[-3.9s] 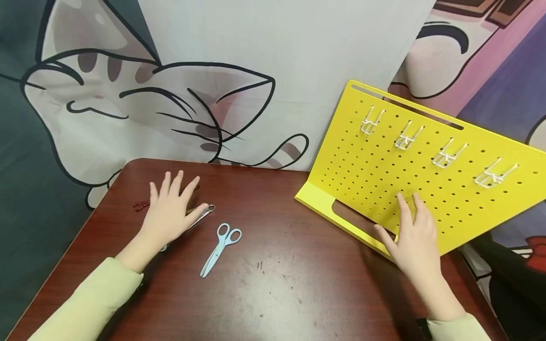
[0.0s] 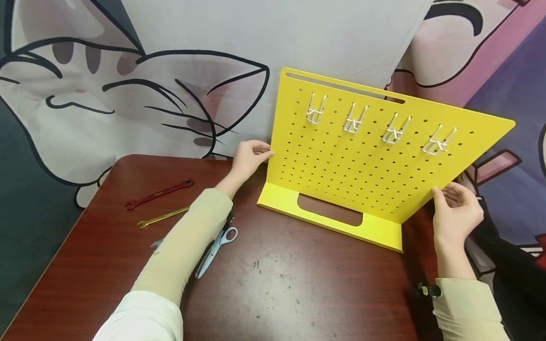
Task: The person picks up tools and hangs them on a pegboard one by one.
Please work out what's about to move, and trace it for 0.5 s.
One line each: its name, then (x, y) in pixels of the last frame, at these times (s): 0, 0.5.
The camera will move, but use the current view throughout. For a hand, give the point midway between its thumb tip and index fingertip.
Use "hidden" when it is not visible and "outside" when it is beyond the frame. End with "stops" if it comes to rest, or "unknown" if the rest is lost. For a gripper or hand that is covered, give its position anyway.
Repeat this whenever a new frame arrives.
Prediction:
yellow pegboard: (352, 158) (325, 152)
left hand: (272, 150) (248, 151)
right hand: (442, 185) (413, 170)

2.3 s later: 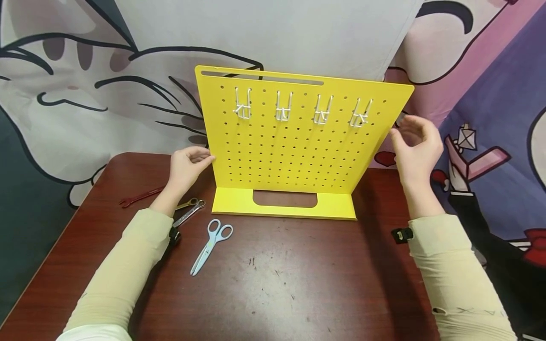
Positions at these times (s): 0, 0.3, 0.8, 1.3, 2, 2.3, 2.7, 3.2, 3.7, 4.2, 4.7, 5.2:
red wrench: (154, 192) (154, 192) (154, 192) (154, 192) (154, 192) (154, 192) (154, 192) (159, 188) (158, 188) (158, 190) (155, 189) (169, 175)
left hand: (210, 154) (210, 154) (210, 154) (210, 154) (188, 167) (172, 175) (162, 182) (163, 185) (164, 186) (161, 189) (156, 187) (171, 167)
right hand: (400, 121) (417, 93) (397, 78) (386, 82) stops

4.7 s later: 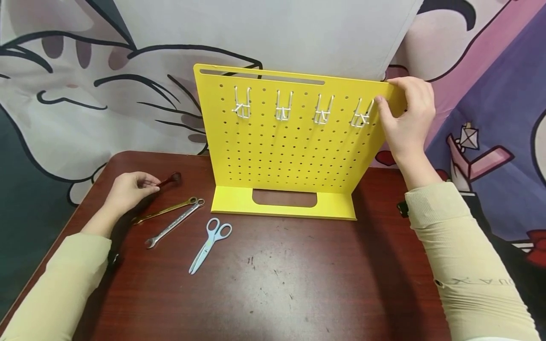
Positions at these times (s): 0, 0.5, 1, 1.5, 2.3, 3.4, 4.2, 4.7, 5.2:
red wrench: (154, 189) (168, 174) (194, 159) (224, 143) (235, 141) (241, 134) stops
left hand: (156, 186) (170, 166) (194, 151) (223, 136) (236, 132) (229, 135) (187, 176) (179, 200) (172, 208)

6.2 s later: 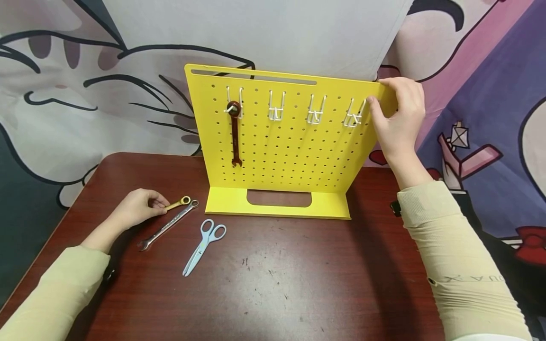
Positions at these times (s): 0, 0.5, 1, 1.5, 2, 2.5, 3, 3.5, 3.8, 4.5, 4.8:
gold wrench: (161, 210) (162, 211) (167, 205) (185, 194) (212, 180) (242, 166) (263, 153) (269, 149) (269, 146) (272, 141) (271, 139)
left hand: (164, 210) (164, 211) (168, 202) (186, 190) (212, 176) (241, 160) (264, 148) (271, 143) (270, 139) (272, 134) (268, 133)

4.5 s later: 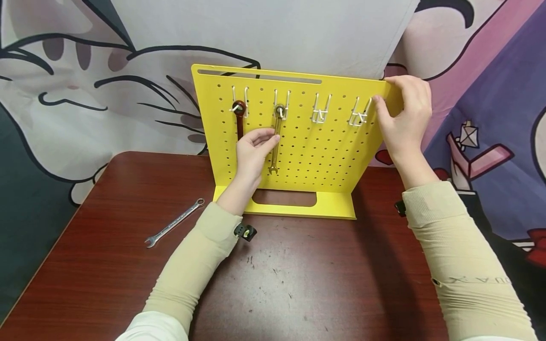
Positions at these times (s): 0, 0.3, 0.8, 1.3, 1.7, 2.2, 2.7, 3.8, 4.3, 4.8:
left hand: (277, 133) (273, 132) (266, 144) (253, 169) (234, 189) (203, 202) (186, 213) (181, 217) stops

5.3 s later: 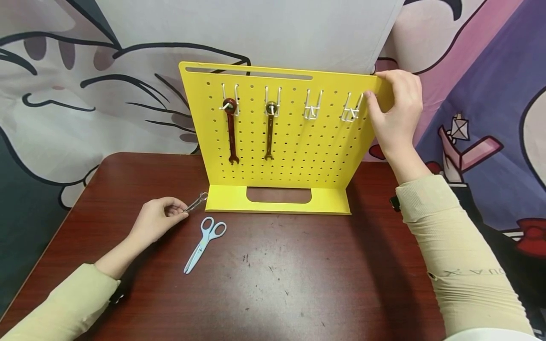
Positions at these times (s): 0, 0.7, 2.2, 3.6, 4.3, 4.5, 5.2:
silver wrench: (182, 215) (210, 202) (287, 167) (304, 143) (306, 140) (306, 137) (305, 134)
left hand: (183, 214) (210, 200) (287, 162) (306, 137) (306, 134) (303, 134) (292, 151)

